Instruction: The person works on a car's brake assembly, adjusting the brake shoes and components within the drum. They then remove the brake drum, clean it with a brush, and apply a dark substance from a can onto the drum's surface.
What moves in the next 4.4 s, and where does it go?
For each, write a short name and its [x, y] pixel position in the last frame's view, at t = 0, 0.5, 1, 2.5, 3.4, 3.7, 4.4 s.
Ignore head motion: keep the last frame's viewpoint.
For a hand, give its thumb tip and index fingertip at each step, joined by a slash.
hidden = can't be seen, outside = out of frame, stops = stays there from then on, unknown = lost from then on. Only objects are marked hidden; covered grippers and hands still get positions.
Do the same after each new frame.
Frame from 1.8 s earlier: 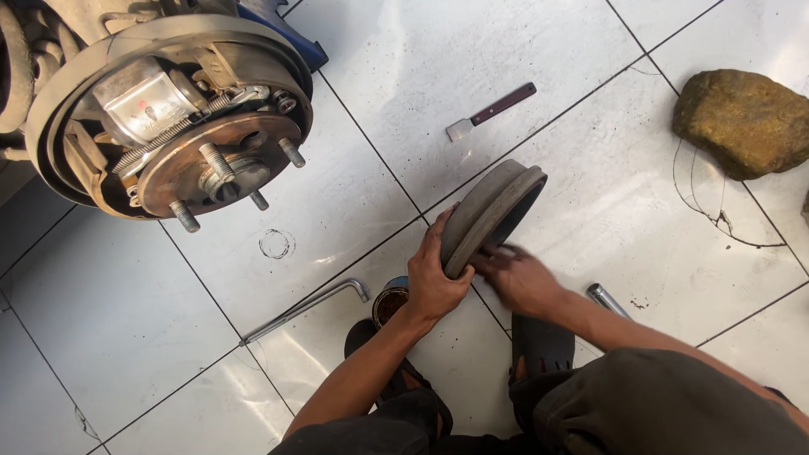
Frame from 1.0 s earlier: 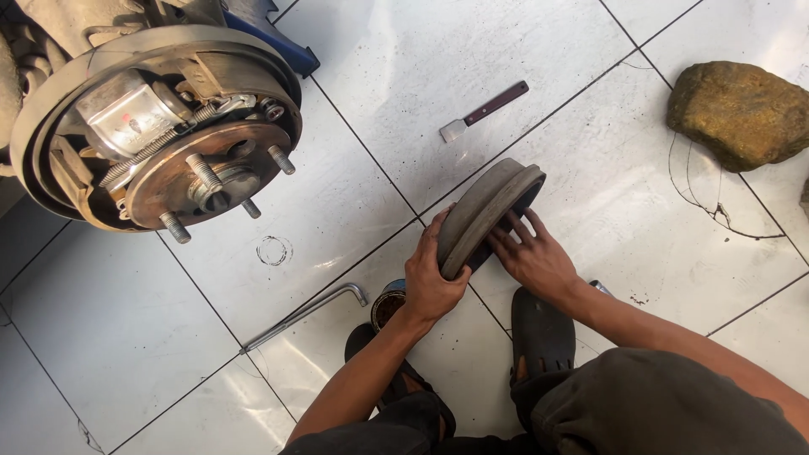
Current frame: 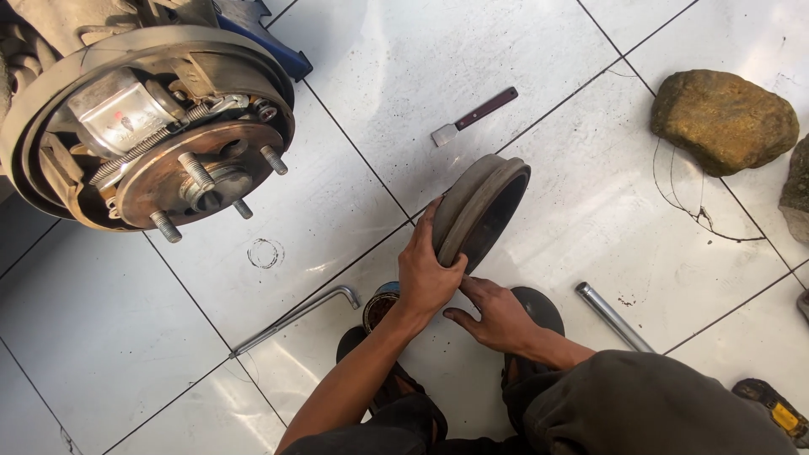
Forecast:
round rusty brake drum: [482, 212] [480, 204] [469, 231] [475, 238] [454, 218] [455, 220] [419, 226]
left hand: [463, 251]/[435, 195] [487, 254]/[445, 191] [434, 245]/[412, 208] [437, 256]/[415, 204] [439, 256]/[415, 200] [436, 253]/[413, 197] [376, 228]/[363, 200]
right hand: [463, 309]/[454, 271] [472, 274]/[466, 266] [498, 312]/[489, 279] [483, 303]/[473, 279] [502, 236]/[505, 204] [504, 243]/[508, 200] [477, 250]/[488, 222]

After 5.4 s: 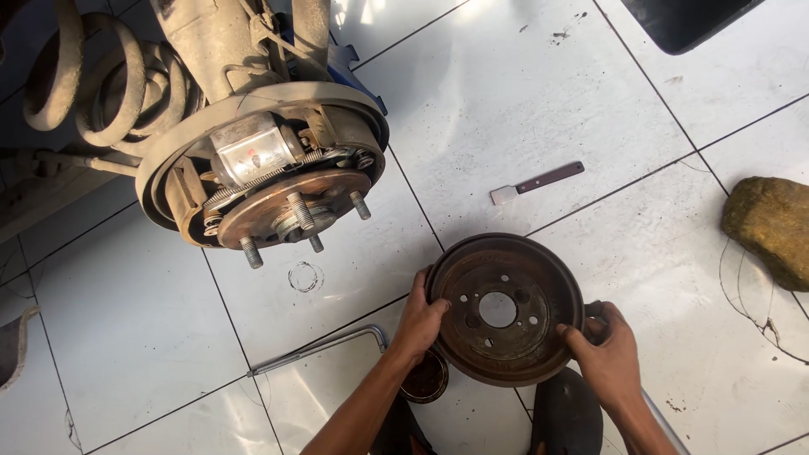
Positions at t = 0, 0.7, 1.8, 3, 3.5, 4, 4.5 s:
round rusty brake drum: [504, 308] [530, 294] [509, 284] stops
flat brush with dark red handle: [538, 182] [538, 182] [538, 182] [538, 182] [538, 182] [538, 182] [506, 203]
L-shaped steel wrench: [319, 348] [319, 348] hidden [295, 353] [311, 412] [301, 450] [301, 450]
chrome metal pipe: [665, 425] hidden [695, 453] [730, 400] stops
small dark sandpaper piece: [592, 321] [592, 321] [592, 321] [592, 321] [662, 336] [639, 320] [616, 303]
left hand: [449, 295]/[431, 267] [470, 272]/[456, 278] [354, 302]/[361, 309] [324, 351]/[317, 337] [308, 428]/[297, 415] [277, 435]/[267, 434] [359, 366]/[352, 301]
right hand: [566, 328]/[581, 315] [586, 302]/[603, 298] [655, 442]/[683, 427] [590, 334]/[593, 309] [649, 337]/[661, 337] [547, 212]/[543, 185] [509, 204]/[525, 185]

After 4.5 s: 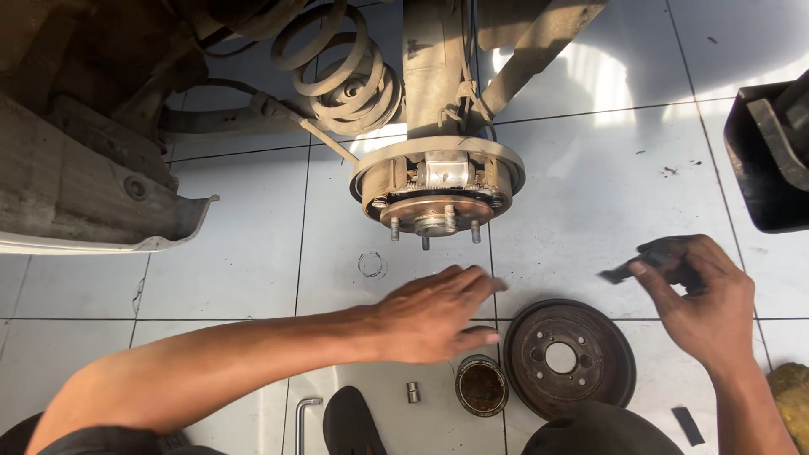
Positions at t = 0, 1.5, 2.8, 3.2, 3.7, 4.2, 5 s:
flat brush with dark red handle: [628, 269] [372, 317] [377, 321] stops
left hand: [491, 342]/[488, 294] [348, 320]/[355, 317] [350, 322]/[358, 320] [350, 321]/[359, 318] [351, 319]/[359, 317] [353, 318]/[361, 316] [363, 322]/[366, 319]
right hand: [635, 270]/[652, 261] [473, 382]/[468, 371] [486, 392]/[483, 393] [486, 390]/[481, 389] [490, 394]/[488, 396] [491, 400]/[489, 404] [513, 370]/[499, 378]

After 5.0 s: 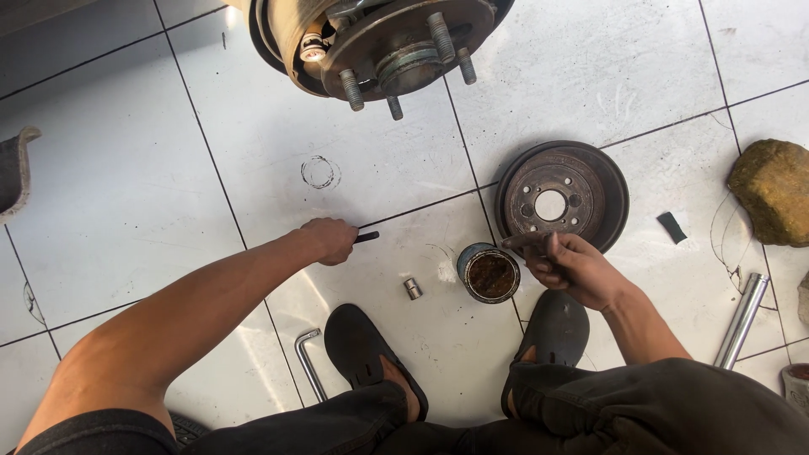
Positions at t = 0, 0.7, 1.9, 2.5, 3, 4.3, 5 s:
flat brush with dark red handle: [364, 238] [374, 240] [380, 238] [359, 243] stops
left hand: [342, 247]/[344, 243] [360, 255]/[358, 244] [365, 253]/[360, 237] [449, 276]/[457, 240] [449, 280]/[457, 243] stops
right hand: [534, 246]/[514, 259] [580, 231]/[526, 250] [574, 252]/[539, 239] [499, 290]/[498, 264] [501, 276]/[505, 264] [503, 268]/[514, 273] [503, 266]/[518, 269]

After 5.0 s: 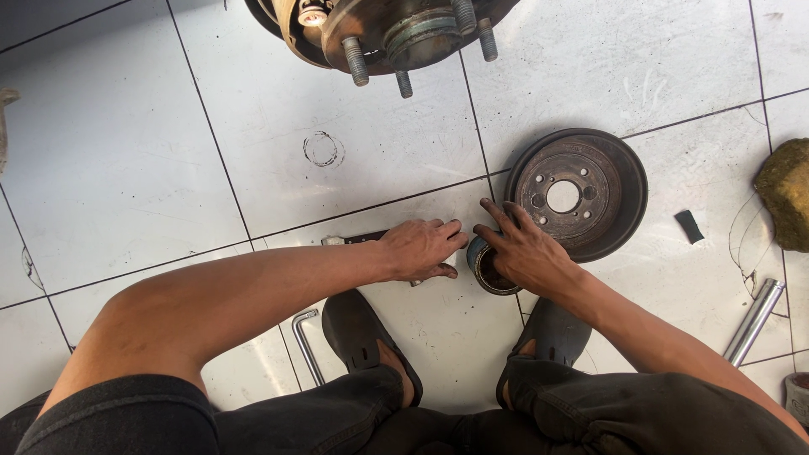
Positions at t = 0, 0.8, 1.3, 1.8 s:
left hand: [452, 281]/[458, 241] [452, 271]/[453, 233] [453, 268]/[453, 233] [465, 293]/[498, 232]
right hand: [507, 266]/[523, 270] [528, 279]/[529, 264] [528, 271]/[540, 255] [525, 285]/[517, 271]

